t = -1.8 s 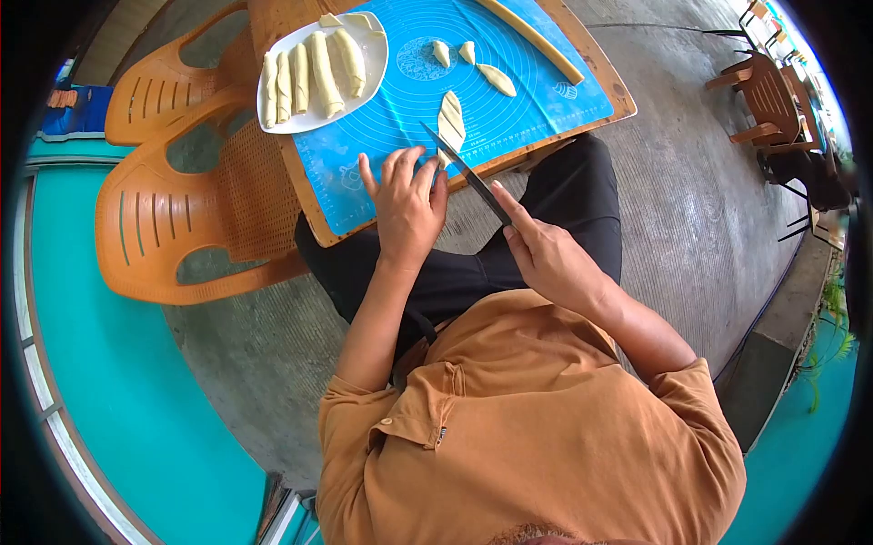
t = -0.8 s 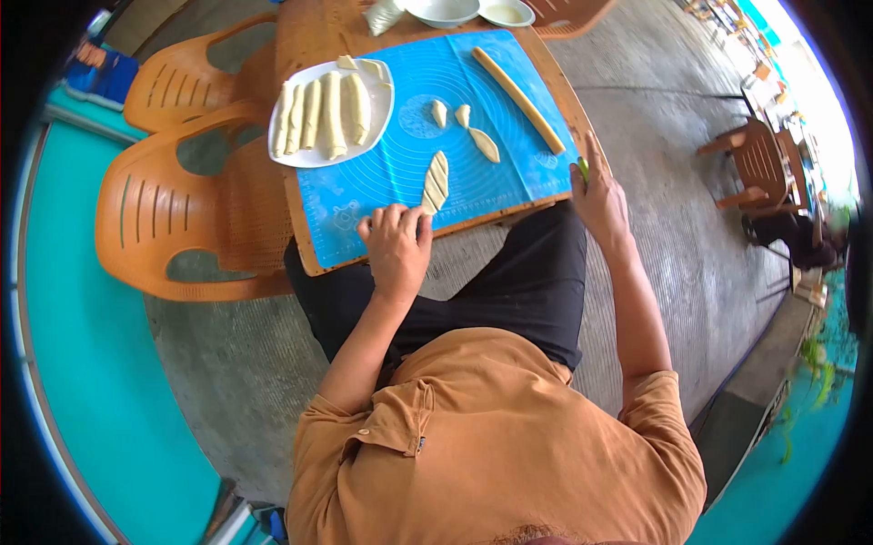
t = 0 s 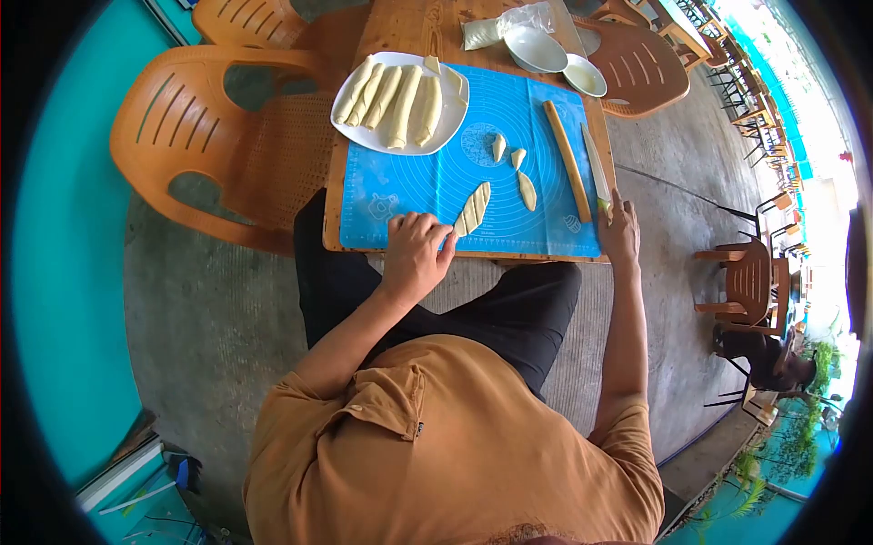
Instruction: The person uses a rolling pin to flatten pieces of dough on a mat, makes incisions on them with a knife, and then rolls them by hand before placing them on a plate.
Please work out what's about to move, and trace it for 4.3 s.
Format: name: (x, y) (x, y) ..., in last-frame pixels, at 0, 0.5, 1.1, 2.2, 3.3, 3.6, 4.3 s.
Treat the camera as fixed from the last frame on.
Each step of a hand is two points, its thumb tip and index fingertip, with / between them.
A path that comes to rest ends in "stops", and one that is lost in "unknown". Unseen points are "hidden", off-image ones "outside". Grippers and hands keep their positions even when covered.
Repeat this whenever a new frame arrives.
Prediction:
green-handled knife: (600, 184) (561, 172) stops
small dough slice: (484, 191) (484, 191) (486, 192) (489, 193) (500, 139) (469, 108) (446, 109)
left hand: (455, 236)/(450, 228) (437, 226)/(435, 220) (344, 173)/(342, 171) (385, 176)/(382, 168) (471, 191)/(471, 182) (410, 201)/(408, 192) (380, 212)/(379, 203)
right hand: (601, 209)/(613, 186) (496, 196)/(492, 182) (490, 188)/(488, 177) (488, 188)/(490, 181) (500, 139)/(502, 130) (464, 107)/(465, 99) (451, 109)/(446, 106)

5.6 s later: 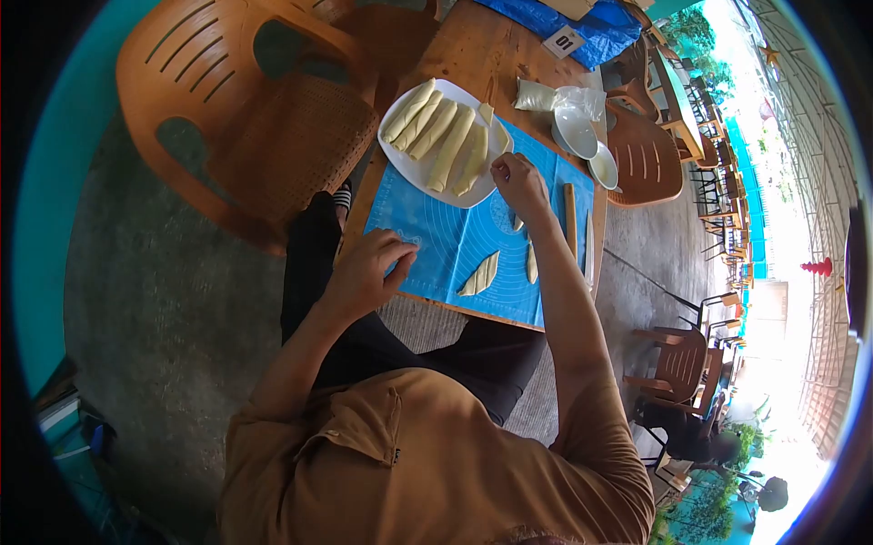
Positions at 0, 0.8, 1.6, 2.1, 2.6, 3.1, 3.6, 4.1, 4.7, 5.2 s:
long dough roll: (471, 159) (471, 159) (471, 159) (471, 159) (476, 151) (465, 157) (464, 144) (544, 171) (555, 177) (538, 172)
left hand: (410, 257)/(412, 246) (421, 234)/(425, 227) (442, 221)/(441, 211) (490, 171)/(473, 153) (489, 165)/(468, 154) (486, 157)/(462, 143) (494, 130)/(467, 132) (576, 166)/(551, 169) (574, 185)/(567, 176) (495, 261)/(492, 250)
right hand: (495, 167)/(498, 162) (502, 267)/(500, 243) (495, 266)/(499, 253) stops

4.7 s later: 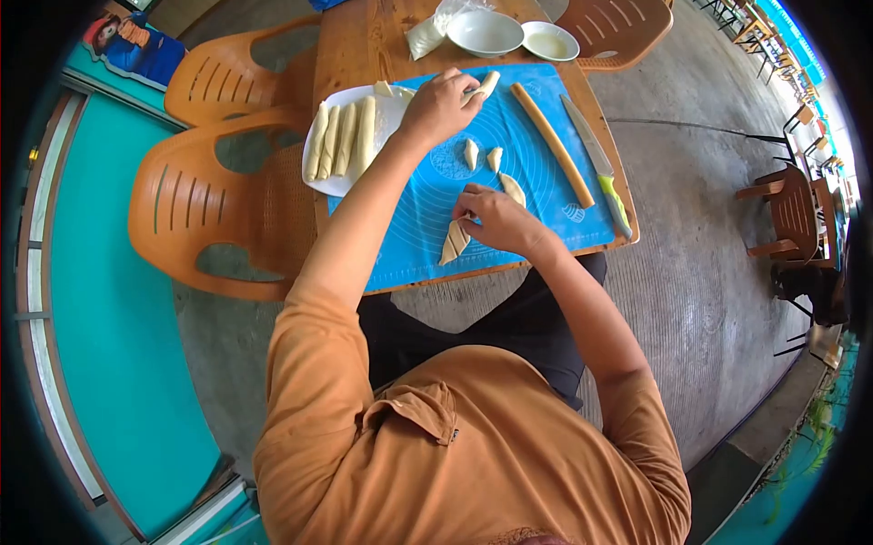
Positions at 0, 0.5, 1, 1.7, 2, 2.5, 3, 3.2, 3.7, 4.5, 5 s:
long dough roll: (479, 93) (455, 101) stops
small dough slice: (464, 228) (462, 228) (467, 227) (420, 121) (395, 106) (395, 115) stops
left hand: (484, 90)/(474, 86) (447, 217)/(441, 209) (454, 219)/(448, 216) (406, 233)/(401, 228) (292, 267)/(292, 261) (291, 269)/(291, 265) (293, 267)/(293, 261) (292, 268)/(293, 263) (335, 267)/(333, 261) (363, 274)/(363, 270) (429, 252)/(424, 247)
right hand: (466, 218)/(460, 212) (463, 220)/(459, 211) (468, 220)/(466, 212) (422, 118)/(421, 107) (394, 102)/(386, 95) (388, 107)/(379, 105) (390, 114)/(390, 104) (395, 138)/(392, 129) (454, 231)/(441, 217) (456, 235)/(452, 228) (457, 245)/(453, 235)

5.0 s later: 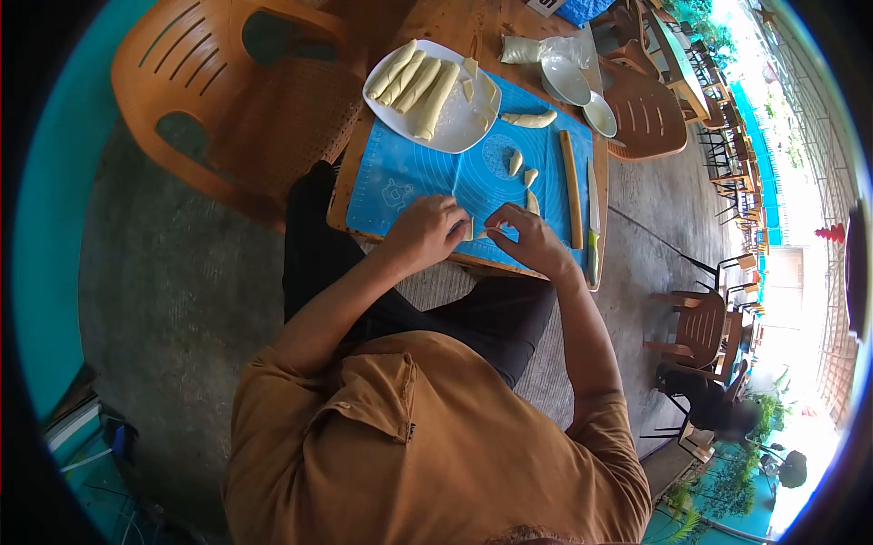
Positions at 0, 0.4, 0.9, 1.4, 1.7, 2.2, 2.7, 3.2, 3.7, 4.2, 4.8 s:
small dough slice: (486, 232) (501, 146) (469, 121) stops
small dough slice: (468, 232) (466, 231) (466, 231) (466, 231) (466, 231) (466, 231) (466, 234) (467, 235) (467, 239) (480, 137) (468, 133)
left hand: (465, 224)/(461, 218) (410, 210)/(408, 206) (375, 202)/(372, 199) (372, 201)/(370, 198) (376, 200)/(374, 196) (397, 205)/(398, 199) (425, 219)/(425, 213) (414, 221)/(414, 215) (402, 217)/(401, 211) (396, 213)/(395, 208) (389, 213)/(388, 209)
right hand: (490, 230)/(490, 220) (508, 143)/(507, 136) (477, 114)/(469, 106) (473, 110)/(471, 104) (479, 102)/(478, 92) (490, 200)/(487, 189) (475, 230)/(478, 217) (477, 229)/(475, 224) (470, 238)/(469, 227) (481, 135)/(482, 127) (470, 132)/(467, 124)

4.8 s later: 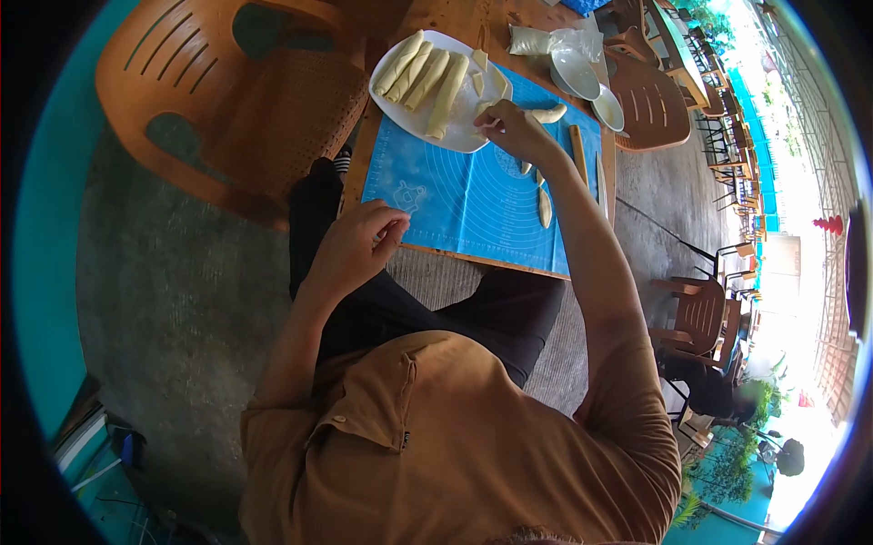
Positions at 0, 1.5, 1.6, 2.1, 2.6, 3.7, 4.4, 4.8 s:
wooden rolling pin: (578, 157) (578, 157) (578, 157) (578, 157) (598, 184) (528, 222) (525, 200) (528, 191)
oval dough piece: (544, 207) (557, 209) (560, 214) (548, 226) stops
left hand: (405, 221)/(403, 216) (475, 243)/(472, 238) (474, 242)/(470, 237) (473, 244)/(469, 238) (478, 244)/(474, 238) (506, 228)/(506, 188) (522, 190)/(514, 149) (527, 174)/(516, 143)
right hand: (482, 129)/(478, 121) (545, 201)/(552, 198) (548, 203)/(554, 201) (566, 210)/(576, 205) (596, 206)/(606, 201) (552, 222)/(562, 200) (559, 182)/(576, 161) (562, 167)/(583, 150)

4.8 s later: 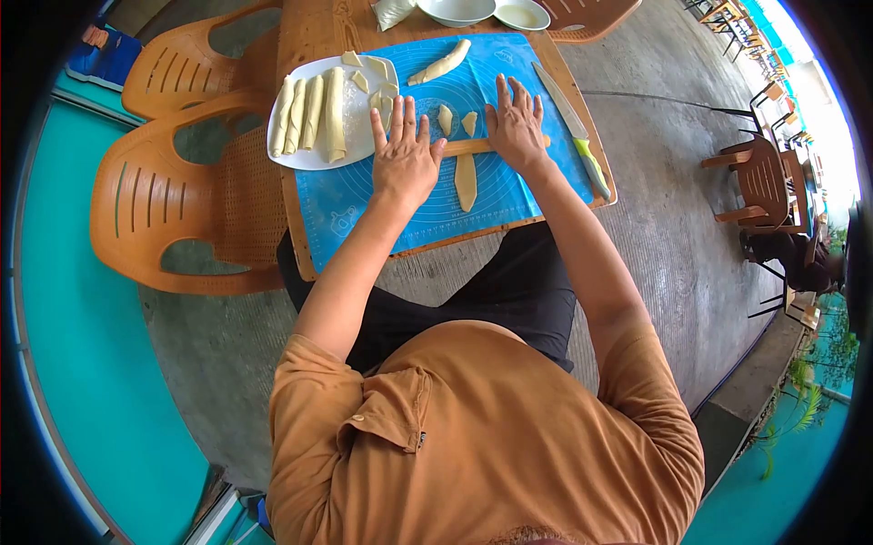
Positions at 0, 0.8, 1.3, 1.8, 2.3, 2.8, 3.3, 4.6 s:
wooden rolling pin: (467, 147) (465, 135) (471, 180) (475, 195) (475, 211) (476, 219) (476, 225) (383, 182)
left hand: (442, 136)/(420, 111) (436, 147)/(432, 128) (435, 191)/(435, 160) (436, 218)/(438, 186) (444, 247)/(443, 213) (446, 255)/(446, 221) (444, 244)/(449, 224) (357, 225)/(345, 208)
right hand: (485, 103)/(499, 72) (494, 137)/(494, 120) (497, 187)/(492, 155) (502, 211)/(492, 177) (510, 235)/(496, 204) (507, 240)/(497, 212) (504, 230)/(495, 212) (511, 214)/(511, 194)

